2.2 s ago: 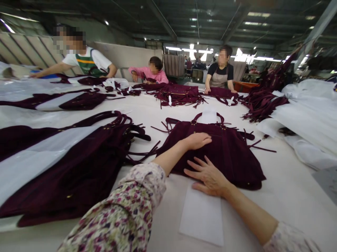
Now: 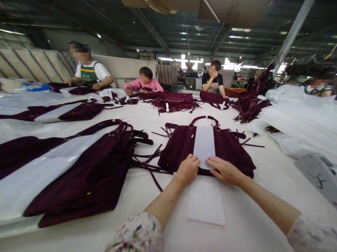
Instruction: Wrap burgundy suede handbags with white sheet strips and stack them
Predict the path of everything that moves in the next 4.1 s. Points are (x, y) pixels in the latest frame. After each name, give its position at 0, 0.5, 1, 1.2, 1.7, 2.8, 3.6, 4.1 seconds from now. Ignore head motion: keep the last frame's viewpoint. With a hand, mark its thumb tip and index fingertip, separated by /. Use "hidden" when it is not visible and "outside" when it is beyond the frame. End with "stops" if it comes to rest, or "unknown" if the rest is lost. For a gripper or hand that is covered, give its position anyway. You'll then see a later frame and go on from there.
white sheet strip: (205, 157) (205, 158) (205, 163) (204, 171) (204, 172) (210, 176) (210, 168) (208, 165)
left hand: (197, 165)/(200, 166) (204, 176)/(205, 162) (203, 179)/(209, 167) (202, 188)/(209, 174) (201, 189)/(205, 174) (202, 197)/(207, 187) (196, 179)/(193, 187) (197, 178)/(194, 182)
right hand: (214, 172)/(206, 161) (220, 230)/(206, 199) (211, 221)/(204, 220) outside/(203, 238) (214, 216)/(203, 210) (221, 199)/(215, 194) (222, 190)/(223, 194) (219, 180)/(215, 171)

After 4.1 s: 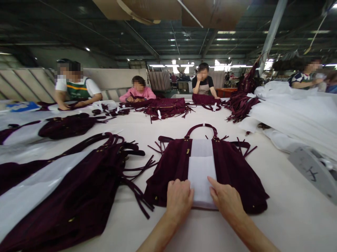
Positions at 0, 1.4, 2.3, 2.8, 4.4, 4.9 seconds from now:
white sheet strip: (202, 172) (203, 153) (205, 165) (204, 168) (223, 156) (215, 158)
left hand: (191, 188)/(189, 192) (205, 170)/(208, 166) (207, 182)/(213, 174) (209, 186)/(210, 179) (223, 172)/(232, 164) unknown
right hand: (214, 187)/(209, 177) (334, 157)/outside (335, 189)/outside (212, 155)/(213, 156) (213, 143)/(212, 144) unknown

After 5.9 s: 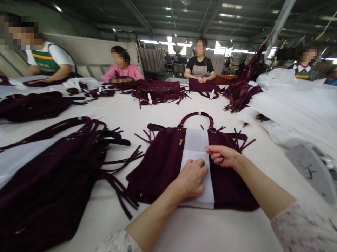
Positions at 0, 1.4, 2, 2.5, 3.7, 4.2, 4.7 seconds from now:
white sheet strip: (196, 162) (196, 163) (197, 165) (194, 161) (196, 159) (197, 168) (197, 171)
left hand: (202, 183)/(205, 177) (203, 184)/(207, 175) (204, 186)/(208, 174) (190, 174)/(193, 171) (190, 167)/(194, 161) (193, 183)/(194, 175) (194, 187)/(195, 179)
right hand: (206, 149)/(207, 151) (209, 144)/(212, 143) (198, 150)/(196, 150) (196, 152)/(191, 149) outside (294, 187)/(295, 188) (187, 152)/(187, 152)

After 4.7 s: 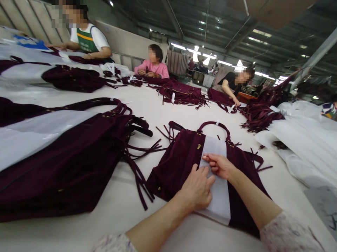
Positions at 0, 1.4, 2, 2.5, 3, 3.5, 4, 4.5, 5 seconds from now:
burgundy suede handbag: (212, 176) (212, 176) (212, 176) (212, 176) (212, 176) (216, 164) (223, 169) (225, 166) (220, 163)
white sheet strip: (215, 176) (214, 175) (213, 179) (215, 167) stops
left hand: (211, 192)/(212, 184) (210, 190)/(209, 182) (210, 190)/(211, 182) (210, 187)/(214, 179) (258, 176)/(271, 178) (267, 176)/(273, 181) (268, 172)/(276, 178) (270, 172)/(275, 178) (267, 167)/(270, 171)
right hand: (207, 155)/(206, 155) (205, 149)/(208, 149) (211, 156)/(209, 155) (220, 198)/(221, 176) (287, 201)/(276, 192) (265, 187)/(259, 181) (284, 191)/(274, 198) (289, 197)/(273, 189) (266, 183)/(260, 175)

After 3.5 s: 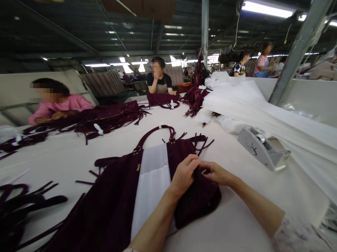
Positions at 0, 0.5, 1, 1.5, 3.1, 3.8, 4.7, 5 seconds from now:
burgundy suede handbag: (145, 196) (149, 199) (149, 194) (148, 192) (150, 197) (152, 198) (171, 212) (171, 212)
left hand: (196, 168)/(202, 169) (194, 164)/(201, 165) (195, 164)/(200, 166) (188, 162)/(193, 164) (202, 166)/(202, 163) (207, 179)/(210, 170) (223, 193)/(222, 180) (223, 203)/(221, 185)
right hand: (203, 177)/(198, 174) (212, 171)/(212, 181) (215, 176)/(206, 175) (201, 173)/(198, 167) (198, 171)/(191, 167) (213, 182)/(209, 180) (228, 179)/(221, 164) (219, 211)/(212, 191)

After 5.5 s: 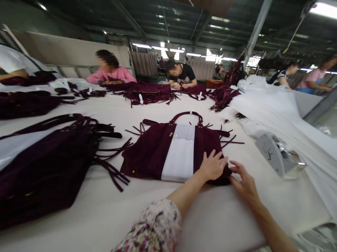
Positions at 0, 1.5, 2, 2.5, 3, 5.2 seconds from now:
burgundy suede handbag: (178, 150) (178, 150) (178, 150) (178, 150) (178, 150) (168, 157)
left hand: (226, 161)/(229, 158) (232, 187)/(236, 178) (231, 193)/(235, 187) (119, 156)/(127, 161) (148, 154)/(156, 153) (147, 177)/(150, 171)

